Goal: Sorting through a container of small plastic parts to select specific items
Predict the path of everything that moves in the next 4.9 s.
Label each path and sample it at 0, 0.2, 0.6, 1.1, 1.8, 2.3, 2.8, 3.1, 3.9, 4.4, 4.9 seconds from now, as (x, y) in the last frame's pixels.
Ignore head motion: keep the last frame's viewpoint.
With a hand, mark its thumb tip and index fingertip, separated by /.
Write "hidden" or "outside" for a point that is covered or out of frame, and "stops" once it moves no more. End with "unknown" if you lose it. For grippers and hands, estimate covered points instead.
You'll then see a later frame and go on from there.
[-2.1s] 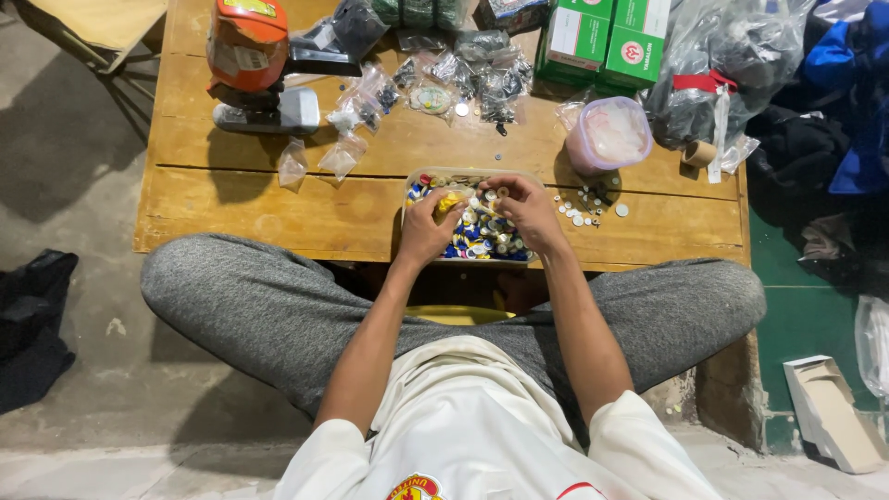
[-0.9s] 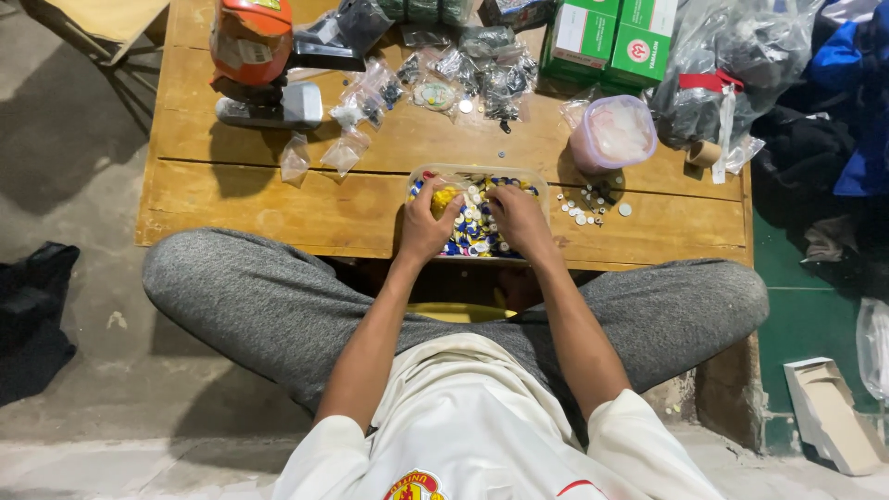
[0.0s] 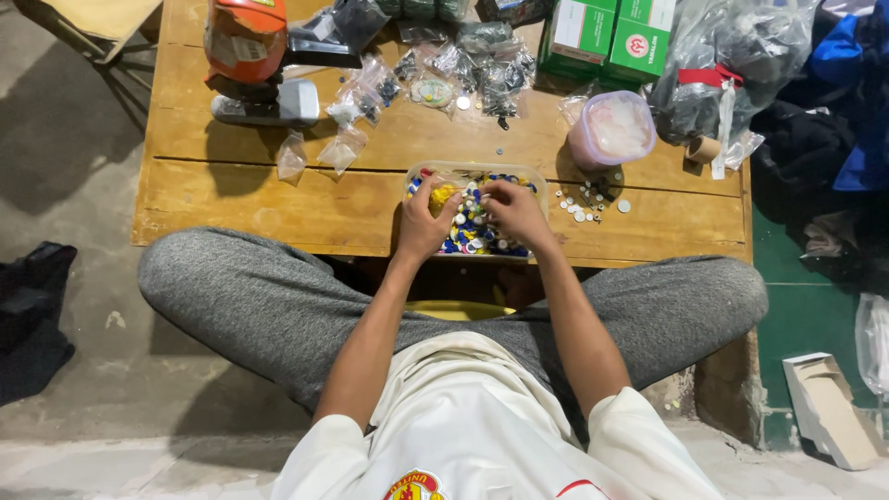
small clear bag of yellow buttons: (443, 196) (445, 195) (443, 196) (444, 196) (445, 196) (456, 205) (460, 209) (456, 204) (449, 204) stops
left hand: (460, 196)/(451, 185) (462, 196)/(451, 188) (462, 196)/(451, 186) (463, 195)/(451, 185) (464, 197)/(452, 186) (475, 207)/(465, 195) (480, 218)/(476, 198) (475, 208)/(465, 203) (476, 211)/(456, 198) (467, 201)/(457, 190) (464, 200)/(460, 196)
right hand: (479, 207)/(474, 194) (495, 197)/(485, 182) (483, 209)/(480, 186) (490, 184)/(485, 178) (485, 199)/(484, 183) (484, 192)/(483, 183) (479, 195)/(477, 185) (500, 191)/(487, 178) (470, 223)/(471, 210) (488, 198)/(479, 186) (490, 201)/(484, 177)

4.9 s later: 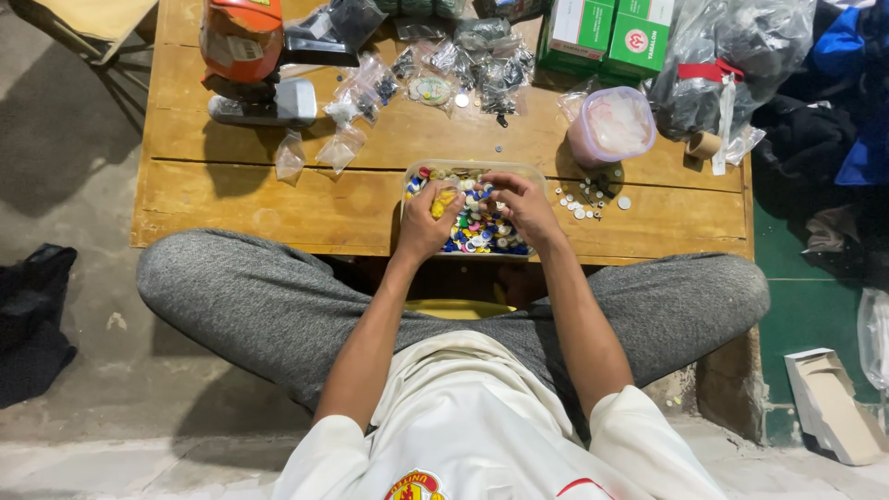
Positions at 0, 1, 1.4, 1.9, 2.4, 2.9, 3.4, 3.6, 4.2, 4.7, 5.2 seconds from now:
left hand: (463, 198)/(458, 194) (463, 198)/(458, 194) (463, 198)/(458, 195) (463, 198)/(458, 195) (472, 204)/(465, 196) (467, 226)/(471, 200) (470, 220)/(469, 198) (468, 213)/(466, 196) (467, 199)/(451, 193) (460, 195)/(447, 183) (475, 212)/(467, 202)
right hand: (489, 198)/(482, 174) (482, 193)/(482, 178) (484, 198)/(486, 175) (489, 187)/(486, 176) (485, 190)/(480, 179) (467, 203)/(468, 192) (481, 201)/(471, 193) (483, 195)/(473, 186) (485, 205)/(475, 190) (471, 214)/(469, 208) (476, 189)/(477, 180)

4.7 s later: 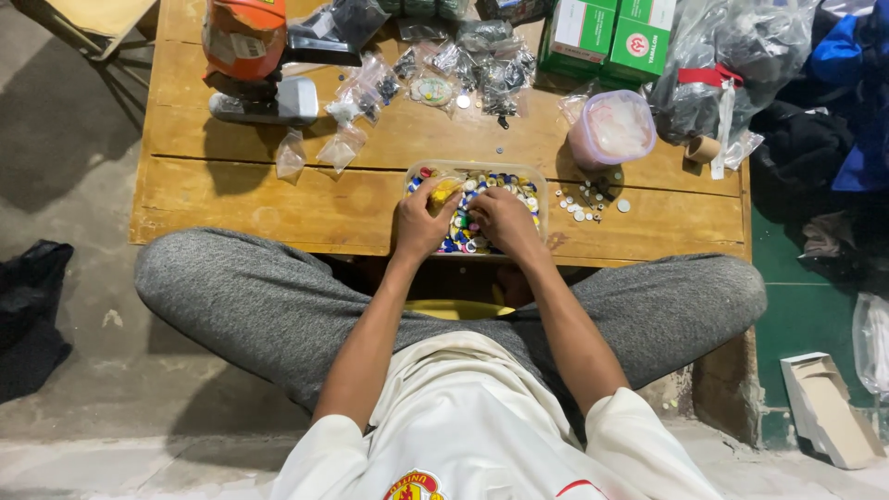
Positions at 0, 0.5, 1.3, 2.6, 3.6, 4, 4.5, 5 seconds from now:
small clear bag of yellow buttons: (444, 193) (457, 205) (443, 188) (438, 186) (456, 204) (461, 209) (451, 202) (446, 198)
left hand: (462, 196)/(450, 184) (476, 213)/(468, 203) (459, 196)/(440, 174) (453, 194)/(437, 175) (478, 214)/(467, 189) (478, 223)/(474, 194) (475, 207)/(455, 199) (473, 199)/(453, 196)
right hand: (472, 215)/(470, 209) (479, 190)/(479, 181) (449, 232)/(455, 216) (479, 202)/(478, 186) (487, 189)/(484, 178) (482, 194)/(477, 185) (466, 225)/(472, 211) (473, 210)/(468, 196)

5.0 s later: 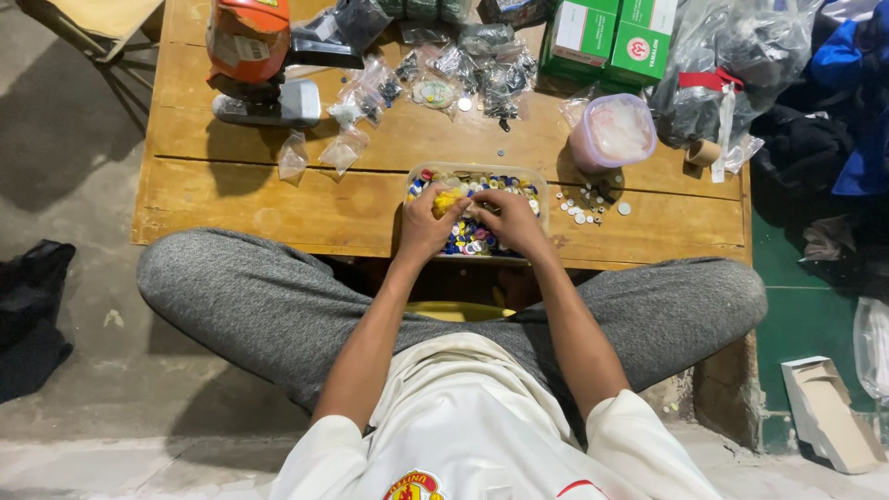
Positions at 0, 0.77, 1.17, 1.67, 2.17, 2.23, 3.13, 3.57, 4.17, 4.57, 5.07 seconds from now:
left hand: (474, 201)/(454, 198) (463, 194)/(453, 190) (464, 194)/(453, 191) (467, 195)/(455, 191) (462, 192)/(451, 190) (461, 192)/(451, 190) (462, 193)/(451, 190) (474, 205)/(462, 195) (475, 204)/(468, 198) (462, 191)/(458, 185) (456, 191)/(449, 187)
right hand: (474, 212)/(469, 198) (490, 205)/(480, 181) (501, 196)/(486, 180) (493, 201)/(485, 184) (476, 234)/(466, 216) (467, 229)/(462, 219) (473, 212)/(467, 202) (488, 191)/(486, 180) (487, 189)/(482, 180) (462, 243)/(453, 217) (463, 229)/(453, 214)

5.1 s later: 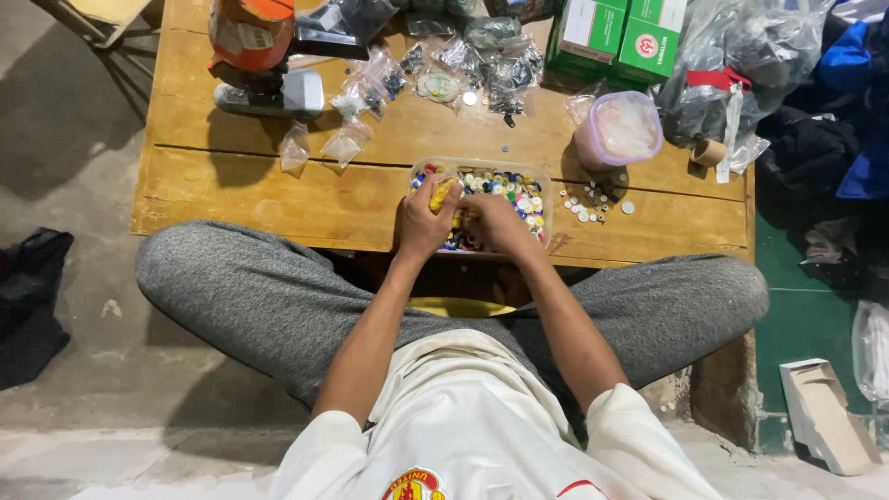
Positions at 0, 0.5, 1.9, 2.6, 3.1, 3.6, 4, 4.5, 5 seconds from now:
small clear bag of yellow buttons: (443, 193) (444, 193) (458, 204) (457, 200) stops
left hand: (460, 186)/(453, 182) (461, 186)/(456, 184) (482, 207)/(467, 188) (477, 209)/(468, 187) (468, 196)/(457, 179) stops
right hand: (465, 225)/(455, 209) (502, 199)/(485, 183) (490, 196)/(482, 187) (497, 186)/(491, 177) (487, 208)/(478, 197) (505, 196)/(492, 180) (491, 201)/(483, 187) stops

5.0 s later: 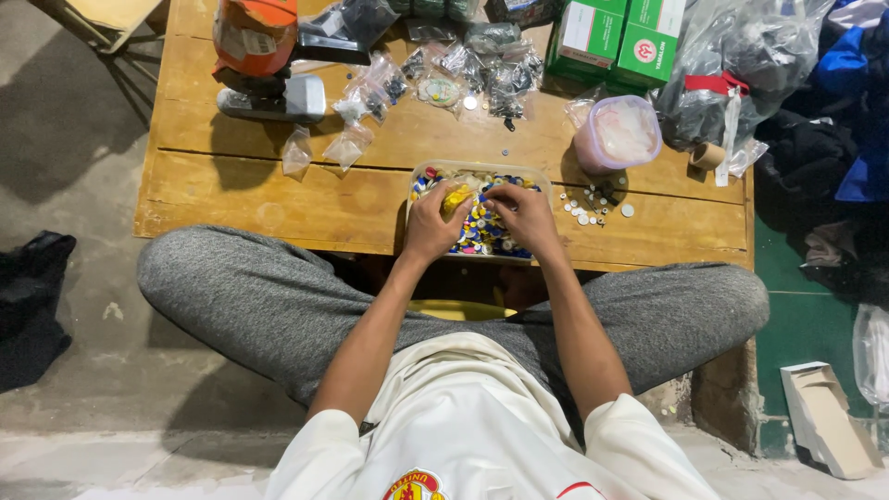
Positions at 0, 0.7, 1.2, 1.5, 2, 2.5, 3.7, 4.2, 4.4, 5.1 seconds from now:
left hand: (474, 200)/(464, 188) (483, 219)/(483, 203) (478, 204)/(472, 193) (478, 206)/(472, 192) (479, 206)/(473, 193) (479, 207)/(475, 193) (464, 193)/(463, 187) (467, 194)/(466, 187) (470, 195)/(467, 188) (477, 205)/(474, 196)
right hand: (487, 203)/(482, 195) (480, 199)/(477, 192) (480, 227)/(474, 211) (482, 217)/(477, 206) (485, 205)/(483, 195) (487, 199)/(487, 195) (472, 202)/(473, 191) (474, 202)/(479, 196) (478, 201)/(481, 194) (493, 187)/(487, 180)

